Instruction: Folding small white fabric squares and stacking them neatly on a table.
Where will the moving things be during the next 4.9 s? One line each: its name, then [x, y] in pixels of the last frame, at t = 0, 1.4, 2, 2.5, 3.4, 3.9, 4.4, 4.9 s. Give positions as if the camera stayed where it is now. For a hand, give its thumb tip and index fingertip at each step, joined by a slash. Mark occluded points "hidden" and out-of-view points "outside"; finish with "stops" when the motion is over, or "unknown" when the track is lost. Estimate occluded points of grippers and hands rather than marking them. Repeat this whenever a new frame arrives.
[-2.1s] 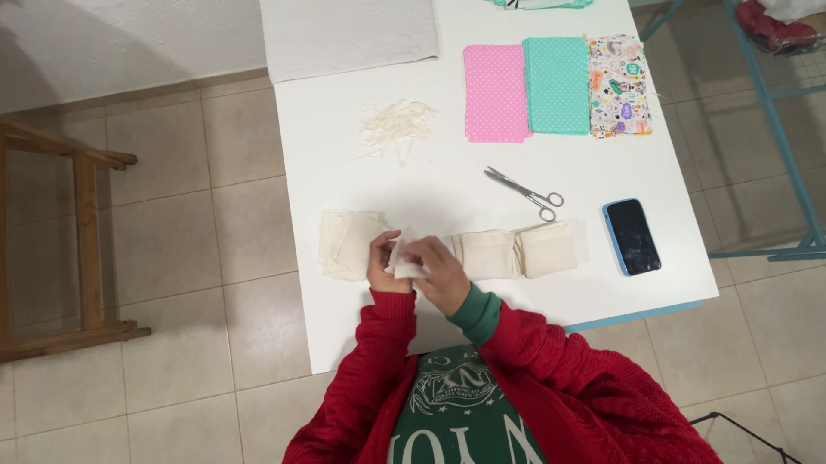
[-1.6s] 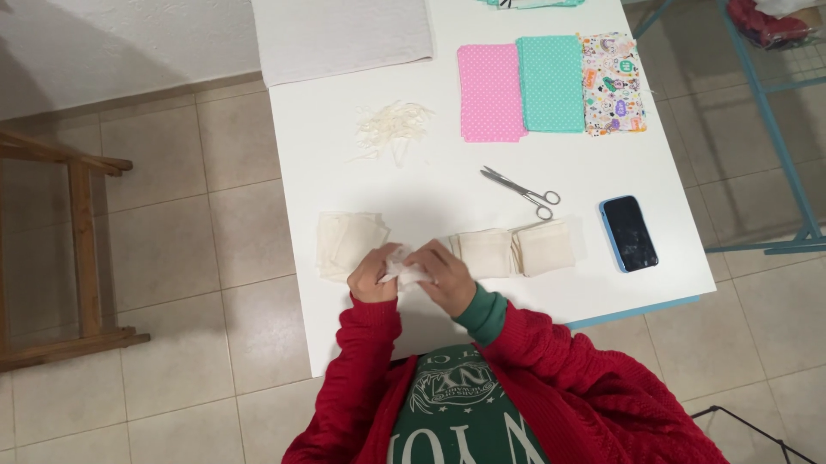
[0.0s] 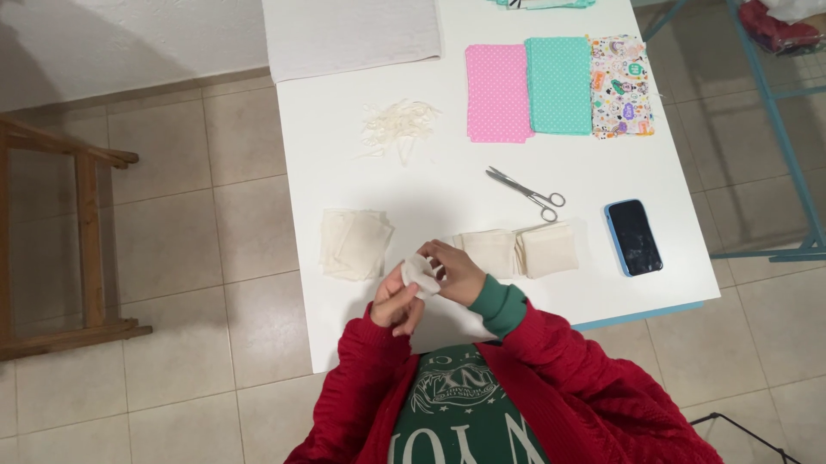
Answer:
small white fabric square: [419, 275] [421, 277] [419, 255] [414, 271] [404, 278] [410, 278] [410, 279] [416, 288]
left hand: [410, 284]/[422, 263] [393, 298]/[393, 281] [387, 272]/[377, 247] [391, 279]/[388, 275] [376, 270]/[387, 271] [385, 274]/[396, 276] [382, 274]/[394, 268] [411, 274]/[407, 274]
right hand: [419, 278]/[418, 259] [445, 261]/[418, 281] [441, 272]/[426, 259] [435, 262]/[430, 256] [419, 278]/[423, 269] [425, 280]/[433, 275] [428, 266]/[444, 258] [426, 280]/[428, 269]

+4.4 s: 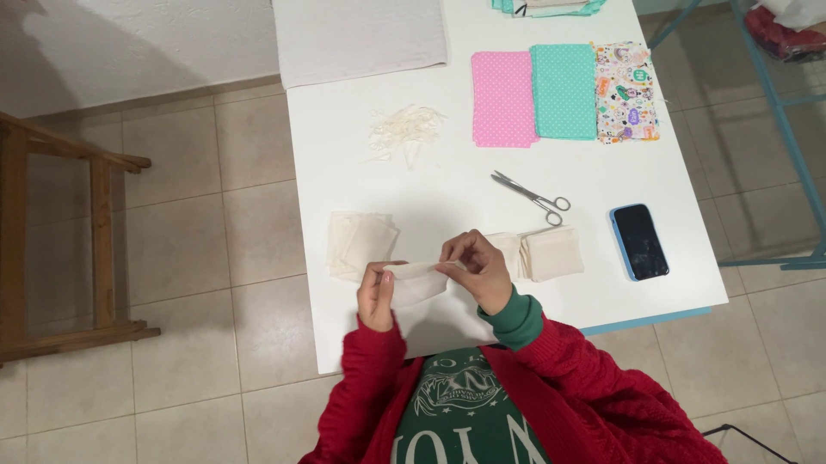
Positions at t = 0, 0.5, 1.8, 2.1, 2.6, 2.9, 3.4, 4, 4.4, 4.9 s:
small white fabric square: [417, 281] [423, 290] [495, 261] [499, 256] [506, 253] [493, 255] stops
small white fabric square: [363, 244] [363, 244] [363, 244] [363, 244] [363, 244] [368, 242] [365, 242] [382, 242] [408, 246] [398, 255]
left hand: [389, 276]/[401, 271] [418, 276]/[414, 277] [473, 244]/[471, 246] [479, 253]/[468, 238] [446, 258]/[450, 248] [362, 240]/[348, 227] [353, 241]/[345, 240] [382, 250]/[379, 238] [397, 251]/[395, 247] [405, 256]/[391, 240]
right hand: [435, 269]/[451, 261] [433, 283]/[435, 272] [515, 241]/[519, 249] [506, 244]/[527, 244] [460, 256]/[467, 223] [462, 257]/[477, 218] [402, 257]/[399, 241] [389, 247]/[397, 246] [398, 263]/[409, 257] [399, 267]/[403, 255]

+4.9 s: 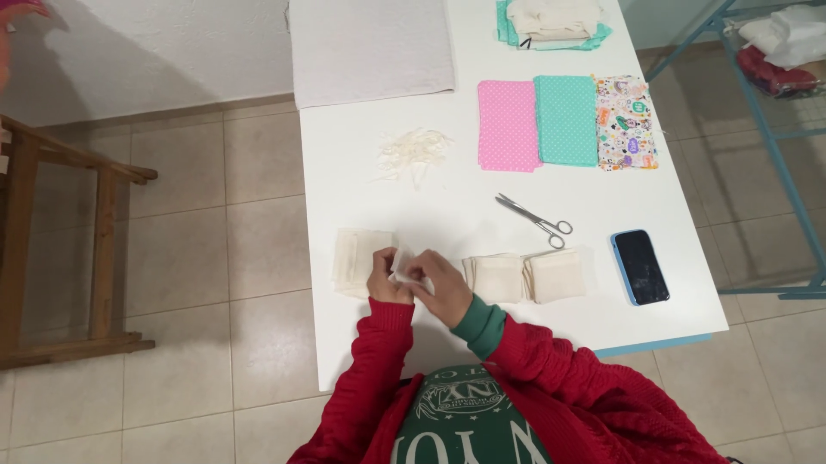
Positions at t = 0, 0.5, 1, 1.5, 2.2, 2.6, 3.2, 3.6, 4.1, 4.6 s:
small white fabric square: [405, 269] [401, 281] [425, 283] [425, 302] [415, 290] [432, 300] [432, 316] [431, 314] [430, 317] [437, 300]
left hand: [410, 272]/[397, 255] [406, 267]/[389, 280] [419, 284]/[418, 282] [399, 310]/[419, 319] [408, 298]/[422, 311] [428, 313]/[443, 305] [408, 291]/[416, 326] [408, 286]/[420, 320] [405, 280]/[423, 316] [414, 314]/[417, 326]
right hand: [405, 282]/[409, 270] [398, 303]/[396, 299] [430, 260]/[429, 259] [419, 262]/[420, 259] [423, 283]/[413, 264] [441, 280]/[431, 271] [481, 306]/[432, 301] [474, 290]/[432, 279] [465, 305]/[426, 288] [442, 293]/[442, 270]

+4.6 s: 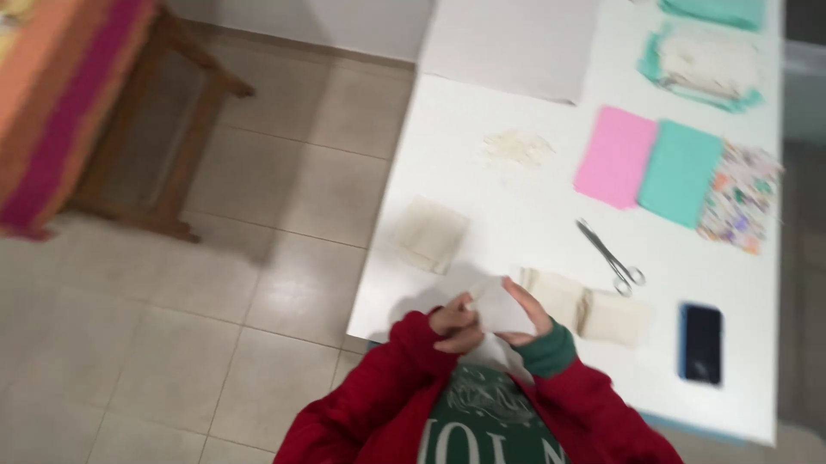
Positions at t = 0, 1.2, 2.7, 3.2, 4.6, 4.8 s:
small white fabric square: [499, 309] [511, 302] [539, 301] [572, 312] stops
left hand: [470, 314]/[470, 326] [478, 305]/[470, 291] [490, 288]/[486, 284] [543, 303]/[533, 295] [421, 240]/[418, 233] [422, 242]/[419, 239]
right hand: [495, 306]/[505, 285] [502, 300]/[508, 292] [537, 282]/[531, 281] [572, 302]/[577, 300] [456, 236]/[461, 234] [490, 202]/[495, 199]

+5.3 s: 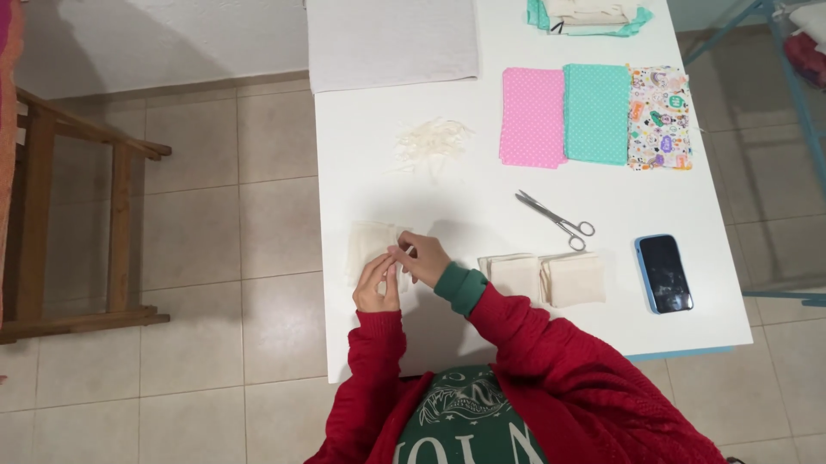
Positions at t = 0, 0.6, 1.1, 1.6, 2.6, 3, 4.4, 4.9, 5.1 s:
small white fabric square: [390, 254] [399, 260] [399, 270] [416, 284] [416, 281] [421, 286] [429, 271] [417, 281] [418, 290]
left hand: [394, 265]/[394, 256] [406, 266]/[387, 243] [411, 265]/[388, 250] [404, 294]/[415, 281] [383, 278]/[412, 279] [414, 298]/[428, 309] [394, 286]/[378, 255] [415, 289]/[409, 295] [415, 296]/[396, 286]
right hand: [392, 250]/[399, 255] [395, 288]/[392, 280] [408, 291]/[401, 277] [426, 259]/[420, 253] [427, 280]/[417, 257] [435, 278]/[423, 261] [450, 289]/[451, 280] [444, 274]/[437, 266] [444, 273]/[440, 268]

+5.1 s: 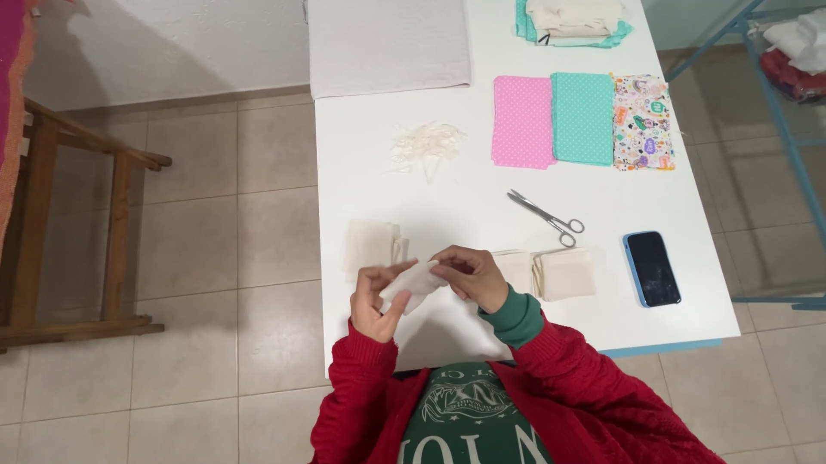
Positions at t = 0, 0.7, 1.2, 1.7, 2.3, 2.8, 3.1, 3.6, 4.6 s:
small white fabric square: [413, 285] [405, 285] [439, 277] [492, 275] [518, 265] stops
small white fabric square: [369, 246] [369, 246] [369, 246] [369, 246] [369, 246] [378, 247] [385, 255] [428, 257] [449, 288]
left hand: [410, 291]/[392, 281] [372, 267]/[381, 265] [409, 265]/[416, 262] [464, 266]/[461, 263] [476, 268]/[479, 248] [396, 249]/[386, 247] [389, 252]/[385, 250] [424, 273]/[411, 264] [452, 287]/[447, 287]
right hand: [439, 271]/[435, 265] [425, 284]/[433, 279] [452, 252]/[441, 252] [502, 253]/[502, 256] [486, 263]/[488, 233] [474, 268]/[491, 232] [457, 263]/[460, 240] [432, 255]/[441, 232] [464, 250]/[457, 249]

